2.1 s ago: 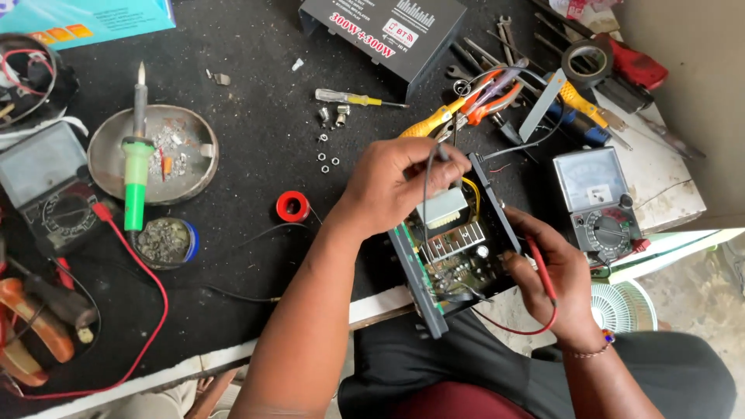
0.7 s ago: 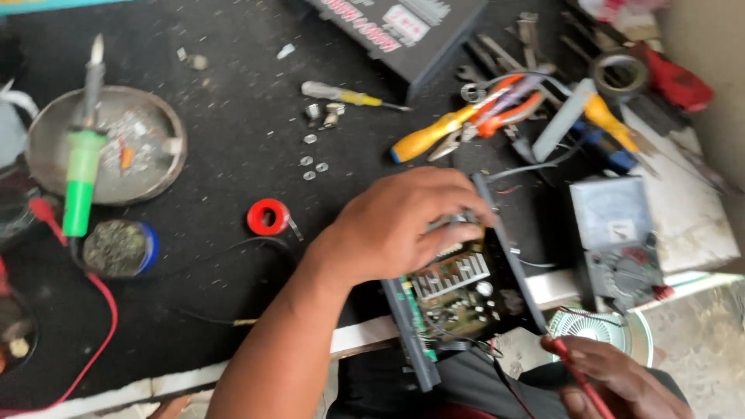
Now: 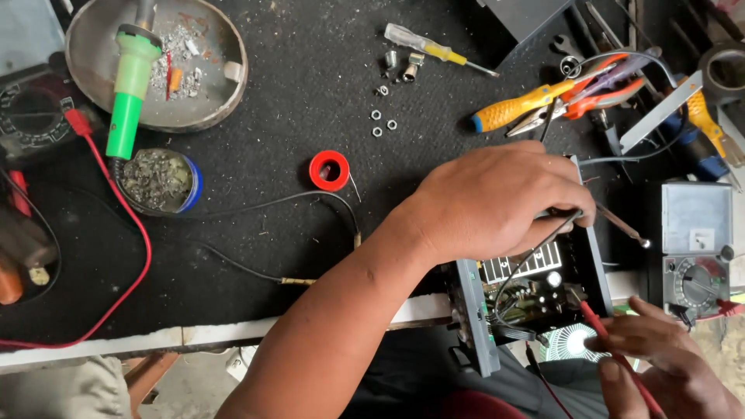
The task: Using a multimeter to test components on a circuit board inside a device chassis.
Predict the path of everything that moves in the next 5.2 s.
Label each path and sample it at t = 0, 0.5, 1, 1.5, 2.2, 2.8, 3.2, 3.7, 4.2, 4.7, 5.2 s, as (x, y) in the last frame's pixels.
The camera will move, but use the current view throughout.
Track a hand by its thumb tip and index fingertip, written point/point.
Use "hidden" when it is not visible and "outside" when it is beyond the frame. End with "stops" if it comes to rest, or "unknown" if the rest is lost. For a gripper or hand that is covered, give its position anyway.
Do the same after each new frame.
red multimeter probe: (610, 343) (615, 338) (618, 337) (617, 342) (625, 350) (669, 359) (624, 318) (617, 366) (603, 361) (605, 359) (592, 352)
black multimeter probe: (566, 213) (561, 210) (558, 212) (544, 215) (558, 212) (550, 211) (552, 212) (558, 213) stops
right hand: (615, 356)/(619, 345) (614, 359)/(612, 326) (612, 353)/(613, 318) (631, 367)/(621, 352) (627, 379)/(624, 349) (677, 391)/(672, 354) (618, 349)/(625, 325) (627, 404)/(615, 373) (606, 399)/(603, 375) (604, 388)/(600, 368) (587, 380)/(580, 359)

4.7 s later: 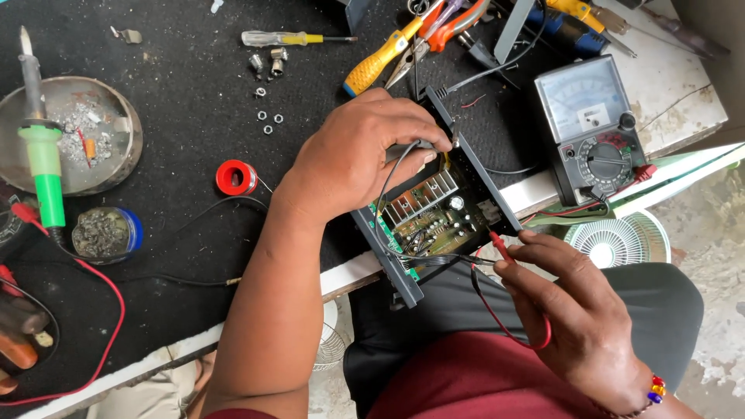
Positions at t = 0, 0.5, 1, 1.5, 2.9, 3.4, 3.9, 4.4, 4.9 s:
red multimeter probe: (509, 258) (500, 256) (504, 241) (487, 221) (488, 226) (498, 256) (472, 272) (491, 262) (488, 256)
right hand: (515, 285)/(503, 268) (503, 282)/(488, 266) (507, 270)/(498, 254) (491, 253)/(480, 231) (500, 262)/(481, 240) (503, 297)/(492, 279) (470, 323)/(470, 312) (471, 282)/(486, 296) (465, 280)/(481, 289)

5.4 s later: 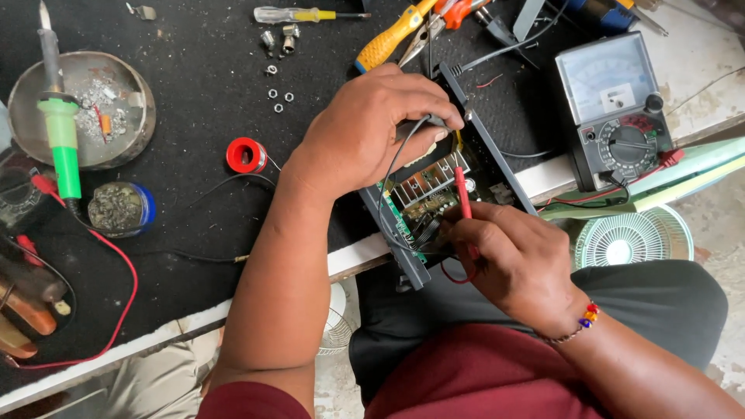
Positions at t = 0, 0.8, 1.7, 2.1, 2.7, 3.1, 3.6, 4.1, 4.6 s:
red multimeter probe: (464, 203) (464, 209) (467, 287) (497, 264) (477, 255) (427, 307) (496, 281) (466, 277) (466, 272)
right hand: (467, 226)/(451, 231) (441, 240)/(457, 241) (471, 333)/(461, 320) (506, 304)/(494, 295) (466, 293)/(468, 292) (430, 347)/(419, 334) (505, 322)/(488, 291) (475, 297)/(461, 279) (478, 291)/(462, 274)

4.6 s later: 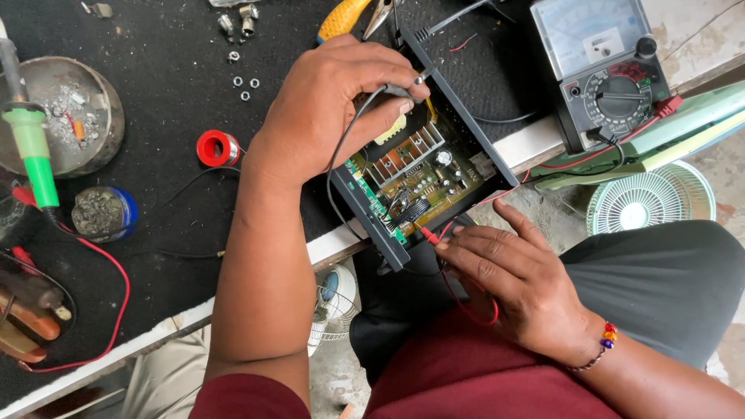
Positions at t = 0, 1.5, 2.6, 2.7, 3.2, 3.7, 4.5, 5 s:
right hand: (459, 269)/(441, 253) (464, 271)/(444, 249) (461, 269)/(437, 245) (458, 269)/(435, 241) (464, 271)/(434, 241) (466, 270)/(437, 245) (455, 264)/(432, 246) (452, 265)/(428, 245)

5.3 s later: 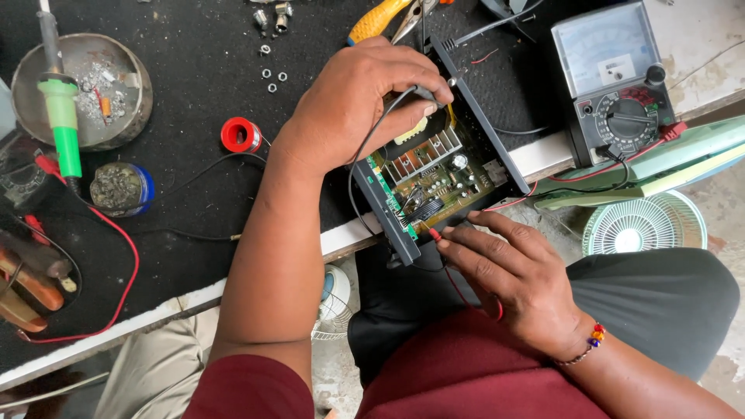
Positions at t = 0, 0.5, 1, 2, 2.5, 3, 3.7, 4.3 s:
red multimeter probe: (447, 247) (447, 245) (445, 245) (470, 256) (602, 219) (490, 238) (572, 218) (568, 209)
black multimeter probe: (425, 93) (424, 93) (424, 94) (419, 84) (349, 108) (410, 230) (536, 215) (546, 200)
left hand: (434, 107)/(447, 103) (433, 109)/(447, 103) (432, 108)/(446, 105) (433, 99)/(445, 87) (373, 134)/(382, 106) (396, 254)/(440, 239) (372, 44)/(324, 105) (342, 98)/(344, 119)
right hand: (467, 268)/(441, 246) (463, 263)/(442, 245) (461, 262)/(439, 243) (478, 273)/(460, 253) (546, 237)/(565, 227) (465, 271)/(457, 253) (552, 234)/(543, 219) (562, 223)/(555, 209)

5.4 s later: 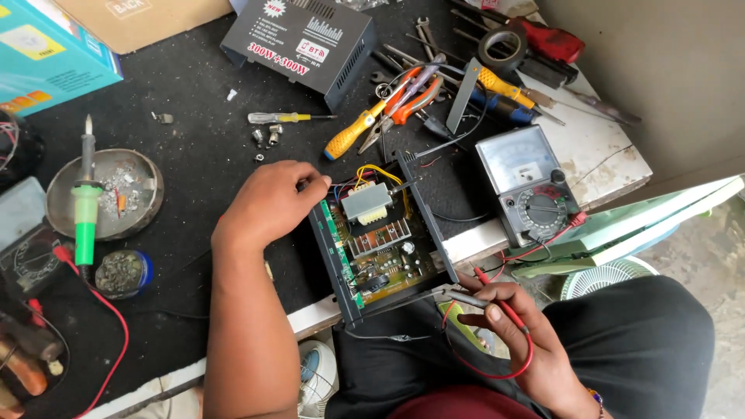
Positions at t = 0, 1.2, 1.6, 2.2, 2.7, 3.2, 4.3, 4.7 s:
open black amplifier chassis with circuit board: (383, 237) (383, 237) (383, 237) (381, 239) (384, 240) (391, 227) (393, 238) (398, 236)
red multimeter probe: (498, 298) (506, 365) (556, 314) (495, 259) (488, 260) (485, 257) (485, 257) (494, 252)
black multimeter probe: (468, 298) outside (302, 316) (313, 260) (315, 253) (309, 255) (290, 265) (291, 263)
left hand: (324, 177)/(315, 197) outside/(487, 413) (320, 341)/(328, 318) (368, 278)/(321, 237) (360, 277)/(323, 238) (361, 279)/(324, 243) (349, 308)/(315, 269) (350, 303)/(319, 266)
right hand: (490, 311)/(478, 303) (499, 392)/(481, 379) (519, 341)/(535, 330) (455, 290)/(481, 267) (446, 288)/(470, 268) (451, 277)/(473, 259) (465, 275)/(475, 250) (470, 271)/(483, 248)

